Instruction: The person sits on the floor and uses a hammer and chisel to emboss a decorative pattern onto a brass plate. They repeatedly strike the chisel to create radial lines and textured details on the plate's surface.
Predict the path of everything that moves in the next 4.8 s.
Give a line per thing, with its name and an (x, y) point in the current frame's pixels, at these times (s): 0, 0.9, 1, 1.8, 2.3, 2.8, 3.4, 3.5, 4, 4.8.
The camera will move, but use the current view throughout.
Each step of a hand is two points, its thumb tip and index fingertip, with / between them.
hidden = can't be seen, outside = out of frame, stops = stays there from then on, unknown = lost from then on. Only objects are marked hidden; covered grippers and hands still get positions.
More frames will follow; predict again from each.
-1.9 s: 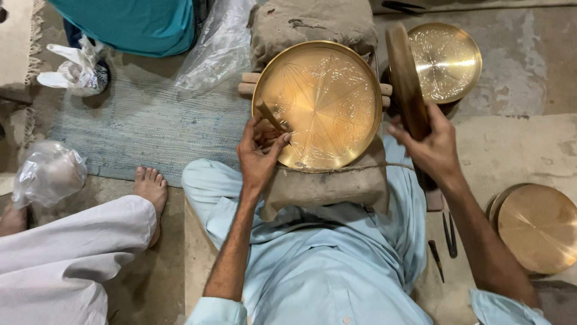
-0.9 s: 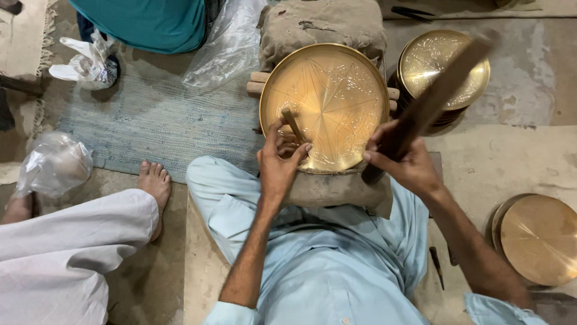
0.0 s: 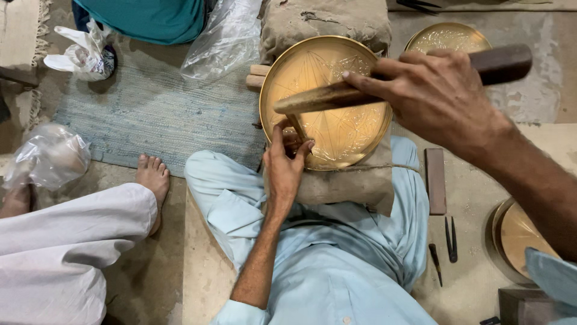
small metal chisel: (297, 127) (301, 126) (301, 127) (325, 125) (342, 140) (347, 149) (341, 142) (342, 143) (332, 133) (295, 129)
long wooden mallet stick: (406, 83) (384, 79) (412, 93) (402, 98) (431, 171) (408, 184) (426, 165) (418, 170) (418, 149) (389, 83)
left hand: (312, 143)/(291, 121) (312, 144)/(294, 117) (312, 143)/(296, 118) (319, 147)/(320, 111) (325, 155)/(346, 128) (324, 159)/(350, 143) (313, 154)/(344, 131) (316, 158)/(343, 134) (320, 152)/(332, 121) (309, 146)/(290, 123)
right hand: (386, 84)/(351, 69) (396, 93)/(363, 66) (399, 100)/(365, 75) (414, 130)/(400, 86) (419, 182)/(422, 138) (411, 202)/(426, 166) (416, 191)/(427, 153) (419, 188)/(428, 151) (415, 166)/(421, 127) (394, 96)/(364, 65)

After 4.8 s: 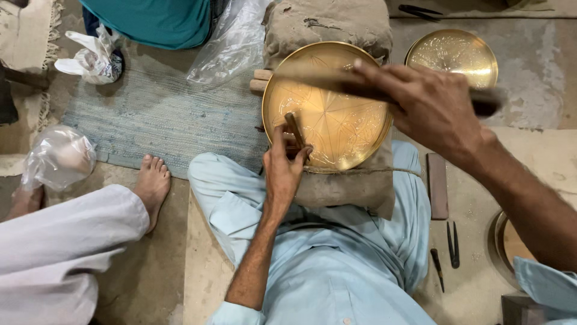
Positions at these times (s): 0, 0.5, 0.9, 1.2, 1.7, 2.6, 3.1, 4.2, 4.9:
small metal chisel: (296, 132) (311, 127) (316, 126) (307, 126) (287, 139) (291, 139) (297, 136) (308, 132) (330, 131)
long wooden mallet stick: (388, 87) (414, 99) (411, 91) (412, 95) (365, 84) (382, 83) (408, 88) (385, 82) (417, 107)
left hand: (309, 148)/(290, 125) (317, 149)/(309, 118) (320, 150)/(313, 119) (315, 147)/(302, 122) (309, 150)/(283, 135) (312, 152)/(286, 135) (311, 150)/(292, 131) (318, 150)/(306, 126) (328, 155)/(328, 124)
right hand: (393, 100)/(363, 69) (399, 119)/(378, 82) (404, 117)/(386, 77) (404, 101)/(372, 76) (357, 88)/(322, 78) (364, 89)/(326, 75) (399, 89)/(359, 78) (406, 94)/(367, 67) (418, 125)/(410, 89)

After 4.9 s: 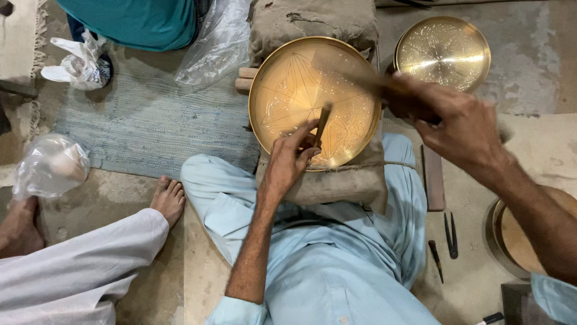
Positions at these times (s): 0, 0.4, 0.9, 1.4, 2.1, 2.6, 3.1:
small metal chisel: (321, 125) (291, 130) (286, 134) (284, 137) (287, 135) (293, 132) (313, 124)
long wooden mallet stick: (408, 97) (426, 108) (383, 78) (374, 72) (376, 75) (368, 78) (405, 89)
left hand: (320, 150)/(319, 119) (307, 147)/(286, 123) (306, 144)/(282, 131) (307, 143)/(278, 130) (308, 146)/(282, 130) (314, 146)/(290, 130) (320, 147)/(308, 118)
right hand: (410, 116)/(400, 78) (426, 118)/(399, 92) (380, 85)/(343, 63) (343, 83)/(306, 75) (356, 80)/(317, 71) (364, 77)/(325, 69) (407, 105)/(379, 77)

